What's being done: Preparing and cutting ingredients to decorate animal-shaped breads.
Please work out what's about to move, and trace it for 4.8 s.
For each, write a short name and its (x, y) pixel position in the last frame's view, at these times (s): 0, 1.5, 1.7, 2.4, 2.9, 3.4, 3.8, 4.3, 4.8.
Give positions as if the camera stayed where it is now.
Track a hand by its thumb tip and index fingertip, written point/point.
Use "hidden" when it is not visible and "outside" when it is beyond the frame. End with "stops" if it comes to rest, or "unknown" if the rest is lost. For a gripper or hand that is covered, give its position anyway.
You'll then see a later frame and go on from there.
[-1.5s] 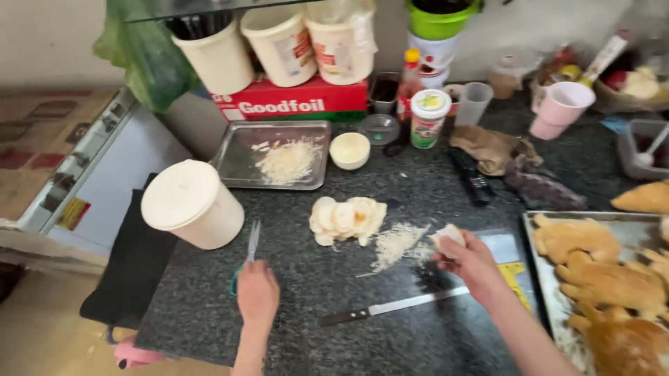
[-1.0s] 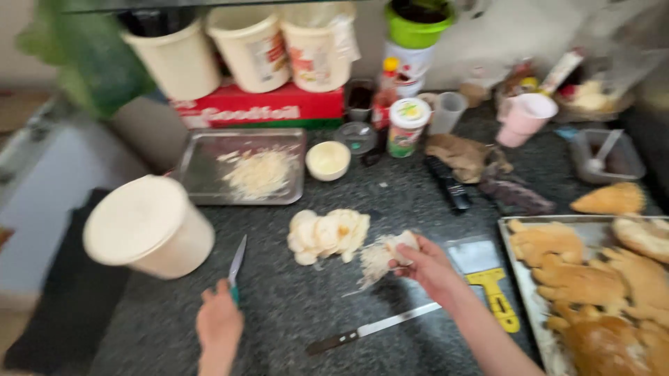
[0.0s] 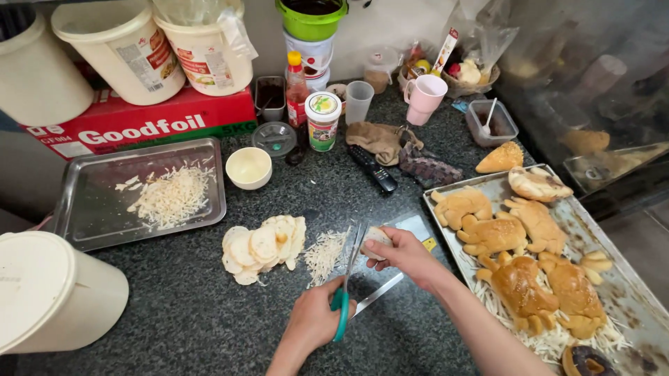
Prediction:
teal-handled scissors: (346, 282) (333, 288) (340, 286) (341, 288) (340, 288) (338, 287) (340, 288) (340, 287) (334, 287)
left hand: (350, 306)/(343, 285) (337, 312)/(332, 295) (342, 316)/(338, 293) (342, 318)/(344, 298) (344, 315)/(343, 295) (341, 316)/(340, 302) (340, 318)/(341, 310) (342, 317)/(343, 306) (336, 315)/(333, 303)
right hand: (370, 246)/(366, 244) (364, 245)/(359, 244) (363, 248)/(359, 247) (362, 250)/(358, 251) (362, 248)/(357, 247) (360, 250)/(357, 251) (359, 250)/(355, 249) (356, 255)/(353, 255) (362, 247)/(358, 246)

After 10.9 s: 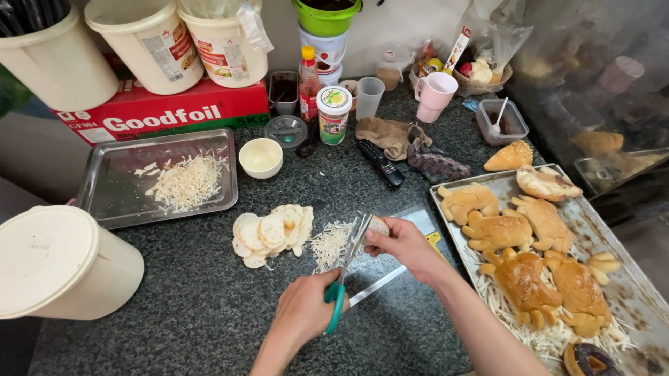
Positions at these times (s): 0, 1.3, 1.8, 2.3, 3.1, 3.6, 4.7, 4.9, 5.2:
right hand: (369, 237)/(362, 232) (363, 242)/(362, 247) (370, 239)/(366, 237) (367, 240)/(362, 239) (367, 238)/(365, 242) (369, 240)/(365, 239) (371, 236)/(368, 236) (372, 236)/(369, 235) (369, 239)/(365, 240)

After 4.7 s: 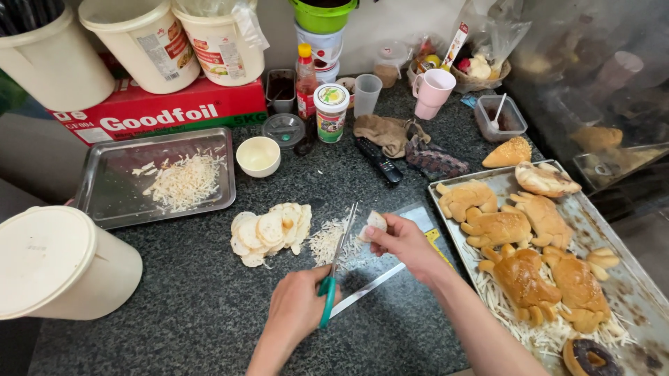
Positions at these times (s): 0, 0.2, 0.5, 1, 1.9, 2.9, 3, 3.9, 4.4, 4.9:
teal-handled scissors: (333, 268) (339, 274) (343, 273) (343, 274) (338, 269) (345, 277) (345, 277) (346, 274) stops
left hand: (335, 294)/(334, 287) (339, 298)/(337, 286) (345, 299)/(340, 296) (345, 301)/(339, 300) (338, 295)/(338, 289) (345, 305)/(347, 288) (345, 305)/(348, 289) (349, 301)/(345, 299) (348, 303)/(348, 294) (343, 294)/(347, 290)

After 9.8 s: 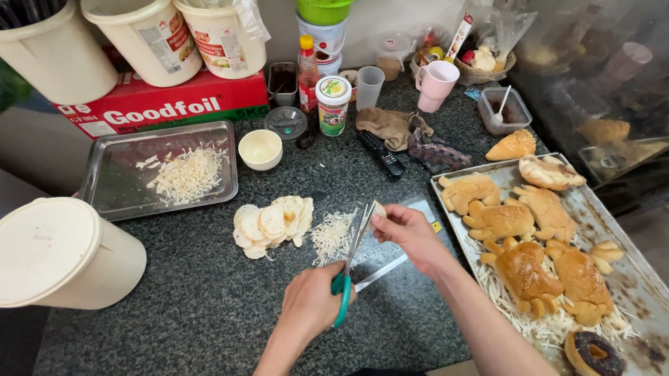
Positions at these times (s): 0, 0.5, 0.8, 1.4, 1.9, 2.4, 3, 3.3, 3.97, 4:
left hand: (347, 291)/(345, 292) (347, 293)/(346, 287) (348, 294)/(351, 283) (345, 294)/(342, 285) (348, 293)/(346, 289) (347, 293)/(349, 276) (347, 291)/(347, 280) (349, 293)/(345, 290) (350, 293)/(351, 278) (350, 293)/(351, 279)

